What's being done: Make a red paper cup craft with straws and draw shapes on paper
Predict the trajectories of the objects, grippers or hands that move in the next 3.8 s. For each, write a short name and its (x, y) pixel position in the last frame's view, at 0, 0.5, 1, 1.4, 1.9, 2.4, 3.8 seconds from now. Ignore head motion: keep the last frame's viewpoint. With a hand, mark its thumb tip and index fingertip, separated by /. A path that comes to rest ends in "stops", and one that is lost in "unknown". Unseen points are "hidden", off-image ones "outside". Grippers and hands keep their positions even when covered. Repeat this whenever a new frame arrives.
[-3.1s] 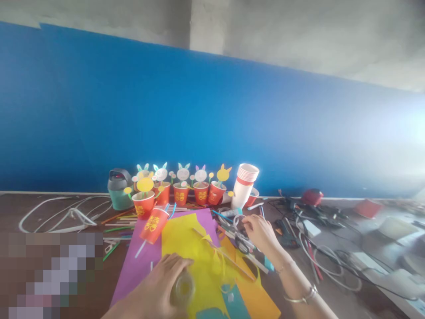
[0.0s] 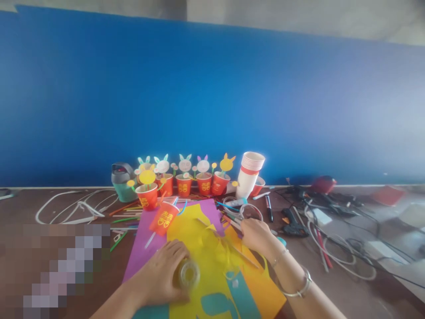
clear tape roll: (189, 274) (189, 274) (190, 275) (190, 274) (192, 280) (188, 284) (185, 290)
white pen with purple end: hidden hidden hidden hidden (229, 225) (210, 257) (209, 262)
left hand: (191, 305)/(191, 261) (189, 306)/(191, 267) (190, 303)/(190, 267) (185, 303)/(191, 266) (188, 302)/(197, 269) (182, 307)/(190, 271) (181, 317)/(190, 270)

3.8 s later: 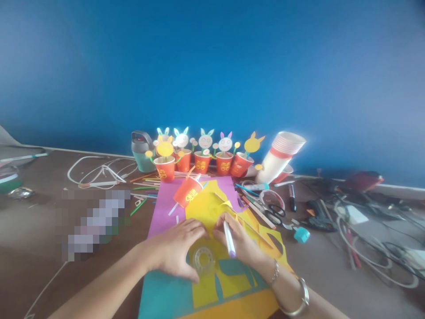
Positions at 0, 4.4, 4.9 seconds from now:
white pen with purple end: (229, 239) (217, 225) (236, 246)
left hand: (199, 281)/(208, 243) (205, 282)/(212, 265) (202, 284)/(209, 268)
right hand: (212, 231)/(221, 232) (208, 228)/(215, 234) (222, 242)/(226, 254)

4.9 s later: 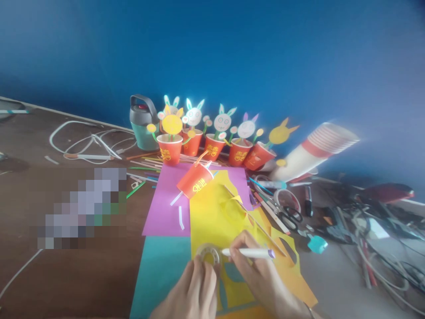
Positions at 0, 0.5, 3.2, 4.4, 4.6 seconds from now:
clear tape roll: (208, 258) (208, 258) (209, 275) hidden hidden
white pen with purple end: (250, 253) (256, 280) hidden (171, 280) (170, 280)
left hand: (205, 290)/(214, 271) (210, 291)/(215, 271) (216, 281)/(215, 261) (216, 272)/(217, 253) (216, 269)/(217, 251)
right hand: (233, 246)/(236, 260) (236, 265)/(239, 282) unknown

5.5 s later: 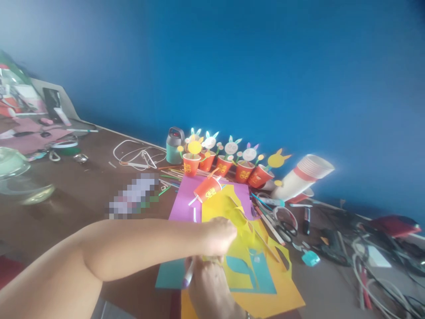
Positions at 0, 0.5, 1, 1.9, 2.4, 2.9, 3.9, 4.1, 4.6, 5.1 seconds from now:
clear tape roll: hidden (214, 257) (215, 259) (216, 258) (216, 258) (217, 257) (219, 251) (220, 248) (228, 237) (229, 238)
white pen with purple end: (189, 274) (197, 290) (218, 300) (243, 283) (249, 274) (252, 259) (232, 244) (230, 246) (242, 236) (241, 235)
left hand: (220, 258)/(219, 246) (219, 262)/(219, 248) (220, 261)/(219, 245) (223, 262)/(221, 247) (220, 253)/(219, 246) (219, 256)/(219, 246) (223, 197)/(231, 194) (223, 200)/(228, 192) (221, 223)/(233, 220) (217, 228)/(234, 211)
right hand: (194, 262)/(190, 270) (198, 282)/(192, 281) (211, 291)/(204, 292) (228, 277)/(228, 296) (233, 267)/(235, 287) (235, 254)/(241, 275) (225, 264)/(222, 235) (225, 269)/(222, 239) (236, 254)/(231, 226) (231, 252)/(230, 226)

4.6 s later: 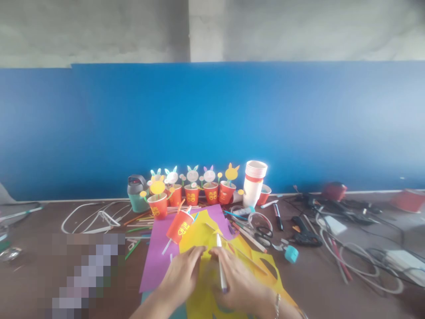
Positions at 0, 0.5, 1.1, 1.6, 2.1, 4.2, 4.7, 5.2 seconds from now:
white pen with purple end: (221, 263) (221, 263) (221, 262) (221, 260) (245, 244) (234, 296) (232, 299) (228, 300)
small white paper strip: (171, 258) (171, 258) (171, 263) (165, 274) stops
left hand: (198, 260)/(210, 248) (197, 268)/(207, 238) (196, 287)/(211, 245) (199, 293)/(211, 245) (206, 289)/(210, 240) (215, 295)/(220, 272) unknown
right hand: (221, 289)/(209, 257) (216, 290)/(209, 258) (215, 288)/(208, 254) (225, 291)/(211, 254) (233, 238)/(228, 252) (229, 288)/(227, 297) (227, 288)/(224, 298) (222, 290)/(222, 296)

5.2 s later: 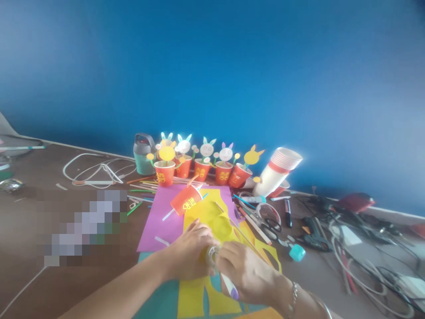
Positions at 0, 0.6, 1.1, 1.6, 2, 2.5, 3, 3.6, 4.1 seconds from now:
clear tape roll: hidden (209, 255) (215, 258) (214, 258) (217, 257) (220, 261) (231, 261) stops
white pen with purple end: (228, 284) (213, 242) (222, 237) (229, 255) (238, 244) (244, 243) (243, 242) (257, 245) (265, 258)
right hand: (224, 272)/(223, 278) (219, 254)/(222, 254) (223, 249)/(229, 248) (225, 256)/(227, 263) (230, 244)/(229, 250) (238, 244)/(228, 236) (245, 249)/(232, 235) (249, 244)/(241, 229) (256, 251)/(256, 262)

